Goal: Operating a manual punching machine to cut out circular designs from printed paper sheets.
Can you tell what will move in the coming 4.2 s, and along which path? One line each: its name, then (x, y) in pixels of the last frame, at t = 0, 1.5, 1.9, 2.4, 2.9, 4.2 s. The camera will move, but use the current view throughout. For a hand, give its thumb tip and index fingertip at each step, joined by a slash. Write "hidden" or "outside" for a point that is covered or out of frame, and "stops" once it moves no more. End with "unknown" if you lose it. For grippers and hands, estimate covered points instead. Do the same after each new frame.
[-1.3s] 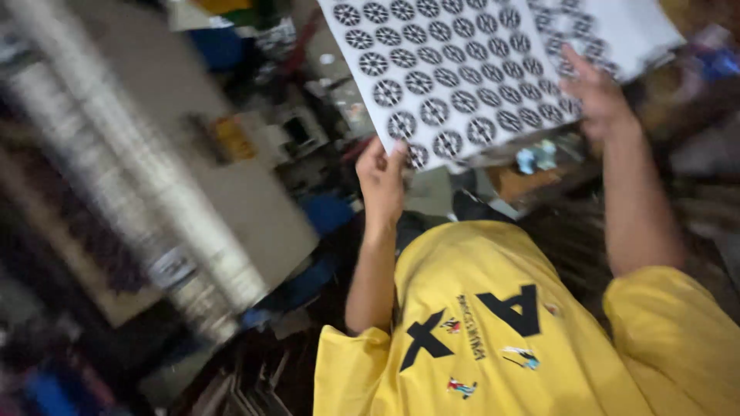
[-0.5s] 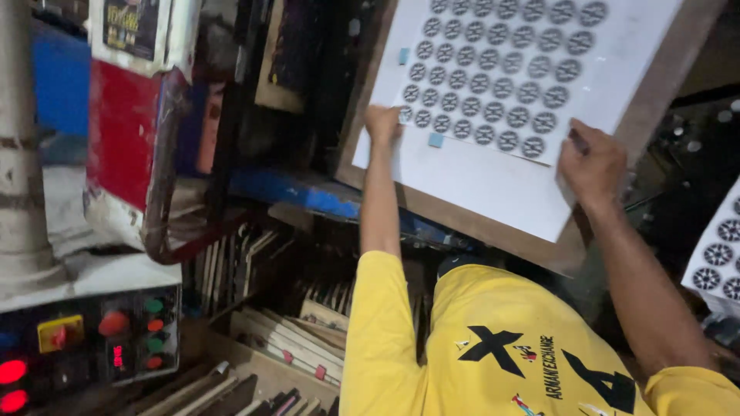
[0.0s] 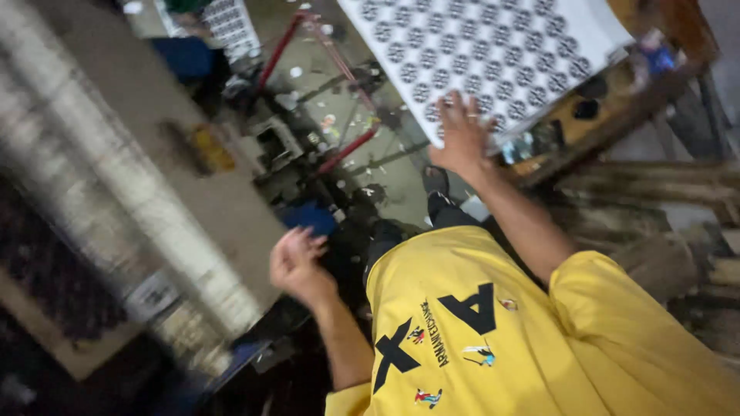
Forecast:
wheel-printed paper sheet: (474, 46) (256, 115) (237, 144) hidden hidden hidden
wheel-printed paper sheet: hidden (367, 164) (367, 164) (367, 164) (492, 10) (165, 186)
left hand: (298, 235)/(300, 227) (243, 219)/(254, 218) (216, 228)/(222, 232) (268, 251)/(273, 245) (430, 171)/(431, 168) (216, 216)/(223, 219)
right hand: (432, 149)/(441, 102) (355, 110)/(340, 94) (307, 152)/(296, 137) (424, 136)/(430, 96) (427, 137)/(431, 140) (305, 141)/(294, 115)

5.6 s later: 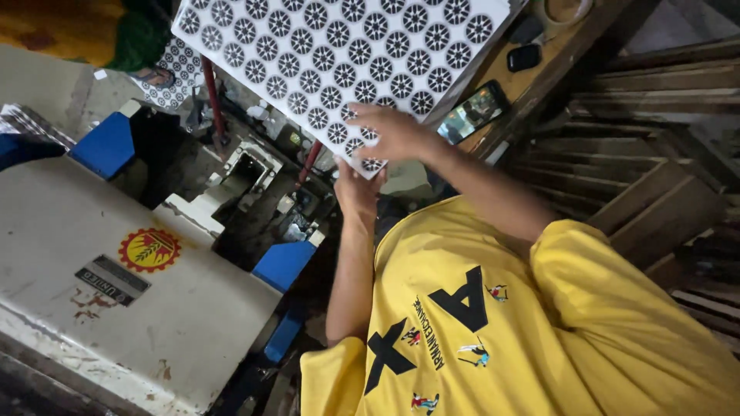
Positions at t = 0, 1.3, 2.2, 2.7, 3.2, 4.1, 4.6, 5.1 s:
wheel-printed paper sheet: (341, 52) (173, 251) hidden hidden (125, 295) hidden hidden hidden
wheel-printed paper sheet: hidden (336, 189) (343, 65) (320, 86) (191, 222) (112, 300) hidden hidden
wheel-printed paper sheet: hidden hidden hidden hidden (297, 116) (297, 116) (328, 78) (311, 84)
left hand: (347, 160)/(361, 153) (231, 272)/(236, 276) (362, 200)/(365, 196) (323, 168)/(322, 156) (232, 280)/(245, 273) (195, 352)/(214, 341) (340, 216)/(347, 217) (339, 160)/(337, 145)
right hand: (360, 151)/(353, 121) (244, 211)/(224, 205) (357, 166)/(348, 141) (440, 68)/(446, 27) (309, 150)/(288, 130) (302, 176)/(282, 159) (355, 165)/(343, 132) (417, 80)/(422, 40)

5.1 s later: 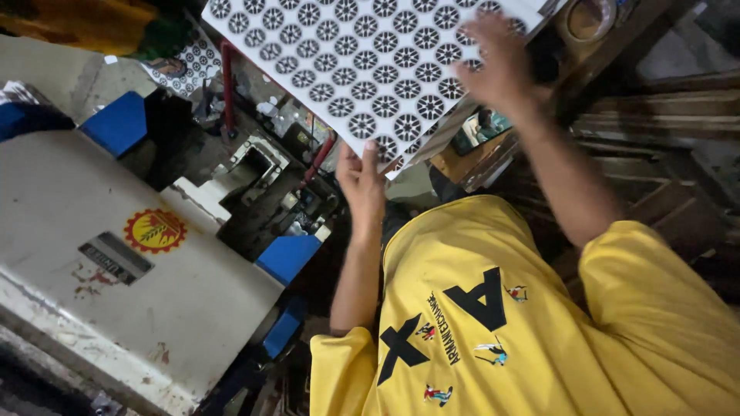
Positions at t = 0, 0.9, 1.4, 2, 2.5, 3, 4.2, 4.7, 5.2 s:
wheel-printed paper sheet: (364, 52) (150, 260) (76, 342) (76, 342) (76, 342) (76, 342) hidden hidden hidden
wheel-printed paper sheet: hidden (349, 161) (349, 161) (372, 57) (362, 68) (220, 193) hidden hidden hidden
wheel-printed paper sheet: hidden hidden hidden hidden hidden (382, 50) (382, 50) (358, 51) (321, 112)
left hand: (368, 145)/(365, 131) (218, 259)/(222, 261) (201, 317)/(202, 313) (366, 198)/(376, 210) (351, 152)/(348, 140) (236, 277)/(245, 266) (298, 252)/(303, 245) (388, 175)/(375, 161) (307, 193)/(303, 181)
right hand: (449, 73)/(458, 33) (251, 190)/(235, 169) (290, 184)/(278, 181) (373, 163)/(362, 127) (461, 66)/(467, 27) (342, 135)/(327, 121) (377, 165)/(361, 128) (371, 156)/(358, 121) (450, 93)/(448, 60)

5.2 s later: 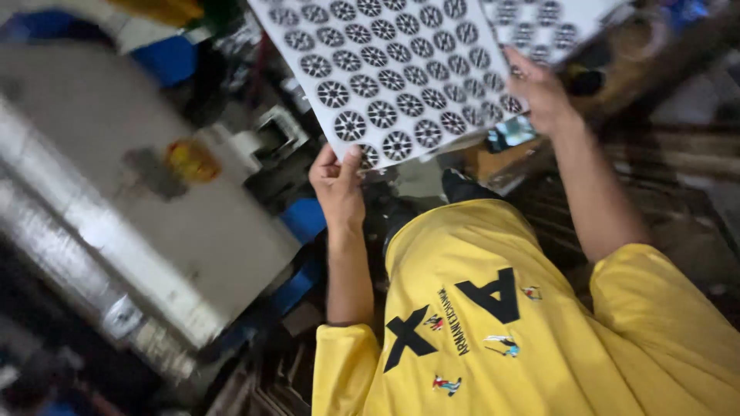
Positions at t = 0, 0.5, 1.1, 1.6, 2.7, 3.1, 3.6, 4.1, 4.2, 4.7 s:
wheel-printed paper sheet: (387, 64) (252, 121) outside outside outside outside outside outside outside hidden
wheel-printed paper sheet: (538, 25) (538, 25) (538, 25) (439, 17) (315, 72) (244, 68) (191, 153) hidden hidden hidden
left hand: (351, 147)/(349, 135) (240, 219)/(249, 219) (212, 254)/(207, 252) (390, 191)/(394, 185) (260, 213)/(269, 208) (218, 211)/(220, 215) (191, 258)/(194, 258) (392, 162)/(390, 158) (416, 154)/(413, 148) (429, 114)/(430, 112)
right hand: (505, 82)/(508, 49) (321, 130)/(309, 107) (326, 159)/(311, 144) (409, 145)/(409, 101) (397, 105)/(380, 88) (281, 155)/(266, 130) (293, 160)/(278, 145) (417, 116)/(406, 76) (418, 120)/(405, 83) (510, 78)/(522, 38)

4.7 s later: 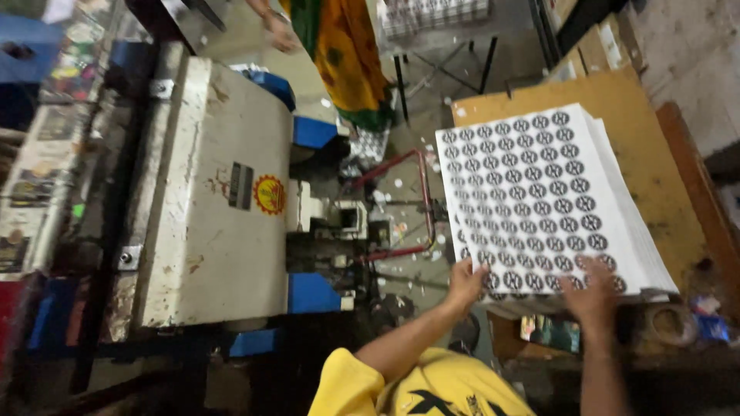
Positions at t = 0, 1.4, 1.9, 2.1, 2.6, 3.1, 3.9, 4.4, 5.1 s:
wheel-printed paper sheet: (526, 202) (272, 189) (272, 189) (272, 189) (272, 189) (272, 189) hidden hidden hidden
wheel-printed paper sheet: hidden (510, 203) (515, 211) (510, 211) (491, 215) (344, 193) (249, 185) hidden hidden
wheel-printed paper sheet: hidden hidden hidden hidden (595, 256) (595, 256) (595, 256) (497, 216) (467, 215)
left hand: (486, 266)/(487, 266) (240, 257)/(240, 252) (432, 294)/(434, 290) (451, 295)/(449, 282) (440, 242)/(443, 234) (290, 249)/(300, 252) (236, 265)/(235, 261) (420, 312)/(424, 308) (417, 243)/(422, 235)
right hand: (559, 280)/(578, 259) (421, 247)/(423, 230) (449, 281)/(463, 252) (448, 275)/(463, 248) (571, 282)/(586, 267) (414, 219)/(411, 204) (394, 244)/(391, 227) (443, 285)/(454, 255) (547, 279)/(563, 262)

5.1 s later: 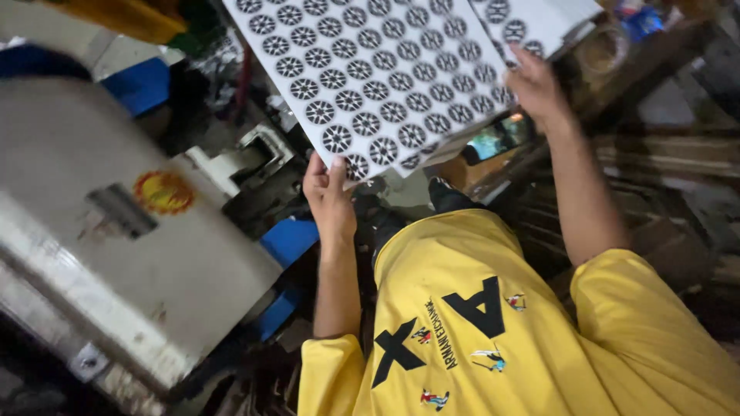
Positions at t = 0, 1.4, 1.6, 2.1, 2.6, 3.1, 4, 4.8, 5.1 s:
wheel-printed paper sheet: (515, 23) (515, 23) (418, 37) (376, 53) (337, 86) (263, 101) hidden hidden hidden
wheel-printed paper sheet: hidden hidden hidden hidden (468, 36) (468, 36) (468, 36) (380, 61) (376, 83)
left hand: (340, 161)/(340, 146) (229, 301)/(218, 294) (336, 226)/(331, 212) (390, 161)/(391, 156) (307, 193)/(309, 181) (222, 239)/(229, 239) (327, 251)/(326, 241) (382, 141)/(389, 137) (304, 203)/(303, 195)
right hand: (495, 81)/(503, 48) (379, 150)/(373, 115) (392, 158)/(384, 120) (381, 154)/(377, 114) (444, 97)/(435, 69) (278, 152)/(267, 134) (389, 158)/(385, 114) (453, 87)/(467, 43) (447, 107)/(439, 81)

